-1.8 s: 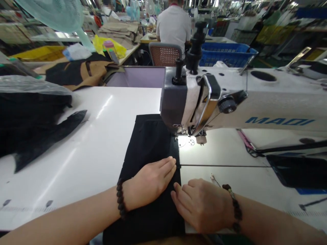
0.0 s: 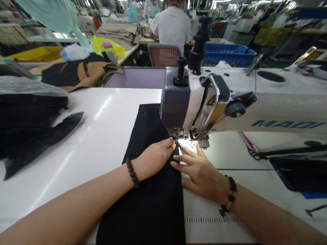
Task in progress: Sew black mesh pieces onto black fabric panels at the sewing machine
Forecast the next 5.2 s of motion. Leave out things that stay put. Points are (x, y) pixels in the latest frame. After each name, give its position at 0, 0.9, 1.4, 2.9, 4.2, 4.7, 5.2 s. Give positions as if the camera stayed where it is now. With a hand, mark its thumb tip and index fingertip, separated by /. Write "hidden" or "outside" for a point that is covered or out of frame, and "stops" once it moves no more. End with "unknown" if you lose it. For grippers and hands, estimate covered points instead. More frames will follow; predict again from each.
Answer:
black fabric panel with mesh pocket: (151, 182) (153, 181) (189, 179) (238, 205) (185, 176) stops
left hand: (172, 151)/(177, 148) (172, 147)/(176, 144) (171, 159)/(172, 162) (189, 197)/(200, 184) (172, 214)/(179, 207) (172, 215)/(179, 207) (177, 223)/(182, 207)
right hand: (180, 177)/(171, 165) (180, 168)/(170, 158) (200, 143)/(198, 149) outside (187, 164)/(182, 153) stops

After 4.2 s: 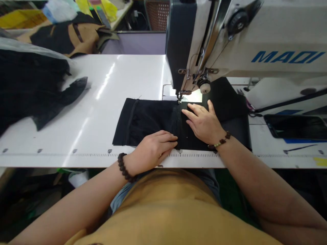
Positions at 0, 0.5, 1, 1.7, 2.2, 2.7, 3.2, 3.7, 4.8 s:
black fabric panel with mesh pocket: (185, 126) (183, 125) (184, 126) (185, 124) (184, 121) (181, 116) (178, 105) (175, 96) (159, 88)
left hand: (174, 148)/(179, 146) (174, 148)/(179, 146) (178, 152)/(182, 147) (179, 152)/(187, 147) (178, 149)/(186, 144) (177, 140)/(182, 136) (176, 125)/(180, 124) (174, 115)/(180, 113) (154, 96)/(150, 88)
right hand: (187, 119)/(183, 111) (187, 119)/(183, 111) (188, 121)/(181, 111) (191, 118)/(180, 112) (191, 118)/(180, 114) (188, 117)/(180, 113) (187, 118)/(179, 112) (186, 117)/(178, 111) (189, 109)/(186, 107)

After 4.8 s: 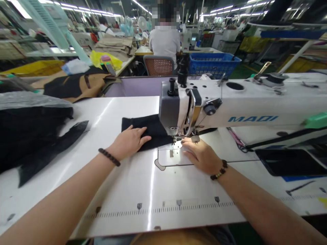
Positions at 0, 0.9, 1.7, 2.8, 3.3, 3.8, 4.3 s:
black fabric panel with mesh pocket: (156, 131) (149, 153) (152, 146) (149, 125) (149, 123) stops
left hand: (152, 139)/(148, 129) (178, 193)/(185, 189) (176, 186)/(182, 180) (173, 152)/(174, 152) (173, 149)/(171, 155) (173, 149)/(171, 155) (172, 145)/(170, 150)
right hand: (185, 151)/(182, 147) (199, 218)/(184, 207) (186, 200)/(176, 194) (177, 159)/(175, 163) (180, 161)/(177, 166) (178, 163)/(177, 169) (178, 160)/(176, 163)

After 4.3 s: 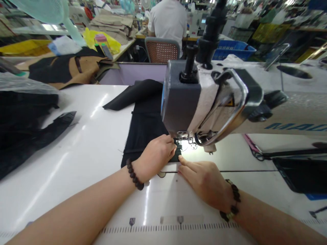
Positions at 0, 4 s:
black mesh piece with bound edges: (38, 142) (77, 158)
left hand: (175, 147)/(173, 152) (53, 159)/(32, 128)
right hand: (183, 168)/(180, 169) outside

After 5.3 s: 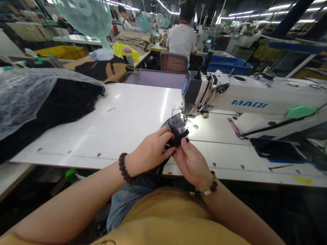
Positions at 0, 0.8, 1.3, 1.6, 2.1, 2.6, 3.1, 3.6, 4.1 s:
black mesh piece with bound edges: (175, 131) (178, 132) (162, 141) (161, 137) (160, 130) (169, 121) (146, 143) (149, 143) (152, 140)
left hand: (174, 146)/(173, 142) (168, 145)/(173, 144) (160, 125)/(161, 118) (151, 115)/(149, 115) (148, 106)/(145, 109) (156, 95)/(152, 103) (131, 120)/(129, 126) (155, 118)/(152, 124) (163, 113)/(158, 120)
right hand: (182, 135)/(173, 135) (173, 143)/(170, 136) (189, 129)/(183, 130) (187, 132)/(185, 128) (183, 137)/(182, 136) (181, 146)/(181, 145) (181, 139)/(180, 134) (170, 147)/(170, 142) (167, 156)/(164, 155)

